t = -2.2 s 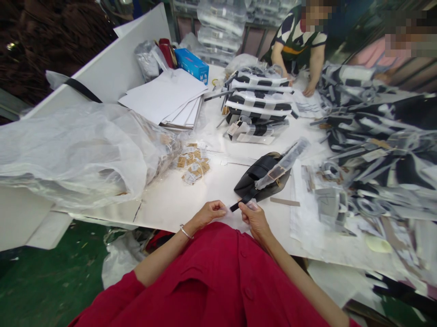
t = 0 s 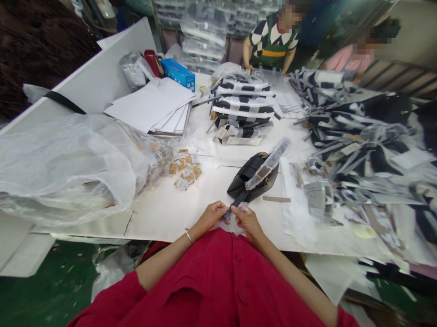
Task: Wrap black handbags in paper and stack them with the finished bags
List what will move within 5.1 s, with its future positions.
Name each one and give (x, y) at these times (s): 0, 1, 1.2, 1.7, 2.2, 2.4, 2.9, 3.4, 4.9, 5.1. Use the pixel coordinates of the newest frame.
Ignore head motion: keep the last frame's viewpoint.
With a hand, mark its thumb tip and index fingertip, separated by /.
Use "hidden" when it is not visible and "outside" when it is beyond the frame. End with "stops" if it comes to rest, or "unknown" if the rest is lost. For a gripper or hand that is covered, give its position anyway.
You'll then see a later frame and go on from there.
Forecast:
small translucent wrapping paper: (230, 221) (236, 211) (236, 209) (242, 208) (242, 198) (237, 203) (238, 198) (239, 194) (242, 199) (240, 200)
small translucent wrapping paper: (243, 208) hidden hidden hidden hidden hidden hidden hidden (343, 233) (298, 213)
left hand: (229, 208)/(226, 213) (242, 192)/(237, 195) (241, 194)/(237, 196) (240, 195)/(241, 196) (240, 206)/(244, 201) (239, 194)/(237, 198) (245, 193)/(241, 198) (245, 193)/(239, 197) (247, 194)/(243, 199) (246, 196)/(243, 200)
right hand: (233, 206)/(233, 208) (243, 193)/(244, 196) (245, 192)/(246, 196) (243, 191)/(244, 196) (245, 190)/(246, 197) (244, 190)/(246, 195) (261, 196)/(260, 198) (345, 216)/(344, 220) (326, 225)/(326, 233) (288, 212)/(286, 218)

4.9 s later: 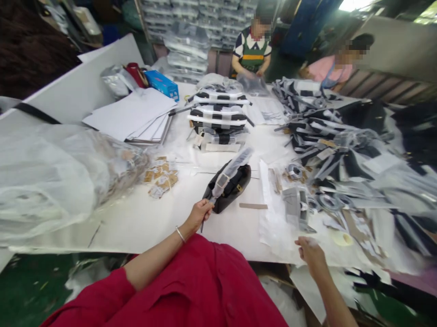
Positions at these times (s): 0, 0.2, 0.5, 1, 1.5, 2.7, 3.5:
small translucent wrapping paper: (311, 243) (263, 222) (223, 208) (223, 205) (221, 206) (213, 238) (215, 202)
left hand: (213, 204)/(211, 208) (212, 205)/(210, 209) (212, 206)/(208, 211) (208, 206)/(207, 212) (208, 204)/(208, 212) (209, 212)/(210, 217) (207, 211)/(209, 217)
right hand: (296, 234)/(296, 242) (253, 221)/(252, 228) (210, 207)/(214, 214) (210, 205)/(215, 210) (211, 205)/(213, 209) (212, 204)/(211, 213) (205, 201)/(210, 210)

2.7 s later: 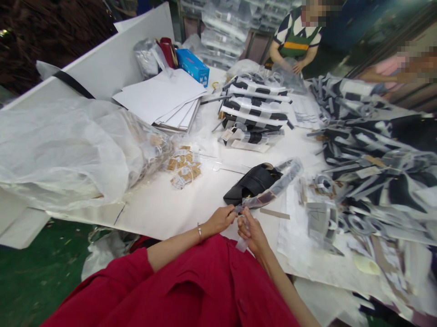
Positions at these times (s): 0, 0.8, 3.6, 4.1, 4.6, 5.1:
black handbag with wrapped handle: (255, 184) (252, 185) (252, 221) (246, 215) (246, 211) (241, 207)
small translucent wrapping paper: (242, 243) (245, 205) hidden (313, 275) (289, 241) (288, 239)
left hand: (236, 213)/(236, 218) (236, 213)/(234, 218) (300, 174)/(294, 179) (269, 220)/(265, 216) (265, 232)/(255, 215) (257, 205)/(250, 205)
right hand: (243, 208)/(239, 215) (235, 202)/(238, 212) unknown

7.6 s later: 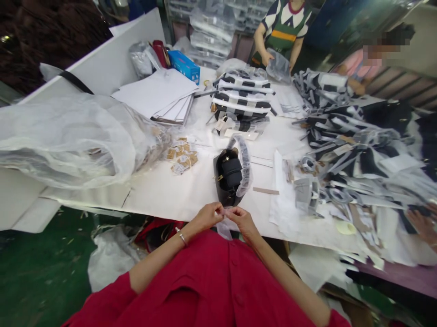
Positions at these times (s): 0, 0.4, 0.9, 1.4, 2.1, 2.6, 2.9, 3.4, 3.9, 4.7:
small translucent wrapping paper: (225, 223) (233, 223) (229, 224) (230, 232) (230, 224) (227, 224) (227, 224) (225, 230) (226, 232) (234, 227)
left hand: (224, 217)/(222, 215) (234, 223)/(228, 223) (222, 226)/(218, 229) (229, 234)/(225, 233) (224, 229)/(222, 232) (216, 231)/(215, 233) (216, 231)/(215, 233) (219, 234)/(218, 234) (222, 234)/(221, 234) (228, 227)/(225, 229)
right hand: (227, 212)/(229, 214) (237, 214)/(239, 217) (234, 211)/(234, 212) (227, 225)/(228, 227) (232, 210)/(235, 208) (232, 206)/(238, 203) (231, 207)/(235, 209) (238, 213)/(240, 212) (234, 214)/(238, 212) (233, 215)/(237, 217)

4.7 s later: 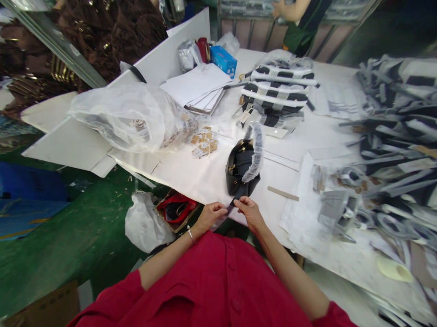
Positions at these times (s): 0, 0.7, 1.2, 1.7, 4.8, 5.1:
small translucent wrapping paper: (234, 213) (241, 205) (239, 203) (239, 198) stops
left hand: (228, 211)/(225, 213) (239, 185)/(235, 189) (239, 191)/(235, 193) (235, 198)/(241, 191) (249, 195)/(244, 197) (246, 194)/(244, 199)
right hand: (235, 201)/(239, 205) (248, 195)/(245, 195) (240, 186)/(241, 191) (239, 185)/(240, 191) unknown

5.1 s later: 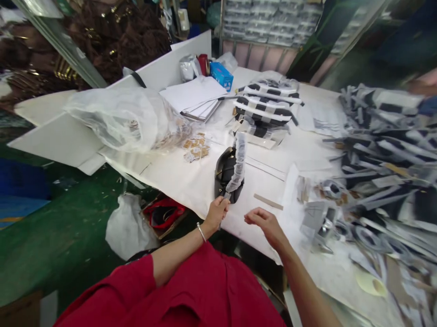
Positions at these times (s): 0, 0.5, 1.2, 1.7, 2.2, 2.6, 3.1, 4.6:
small translucent wrapping paper: (226, 199) (224, 198) (223, 216) (223, 209) (223, 206) (223, 205) (223, 203) hidden
left hand: (231, 198)/(229, 204) (227, 199)/(226, 204) (230, 199)/(229, 206) (230, 199)/(230, 205) (227, 204)/(226, 210) (227, 203)/(227, 208) (229, 201)/(229, 205) (222, 154)/(232, 148)
right hand: (251, 215)/(250, 219) (225, 194)/(232, 201) (224, 201)/(229, 203) (229, 192)/(223, 200) (218, 197)/(229, 196) (223, 196)/(230, 199) (226, 195)/(231, 203) (220, 202)/(238, 195)

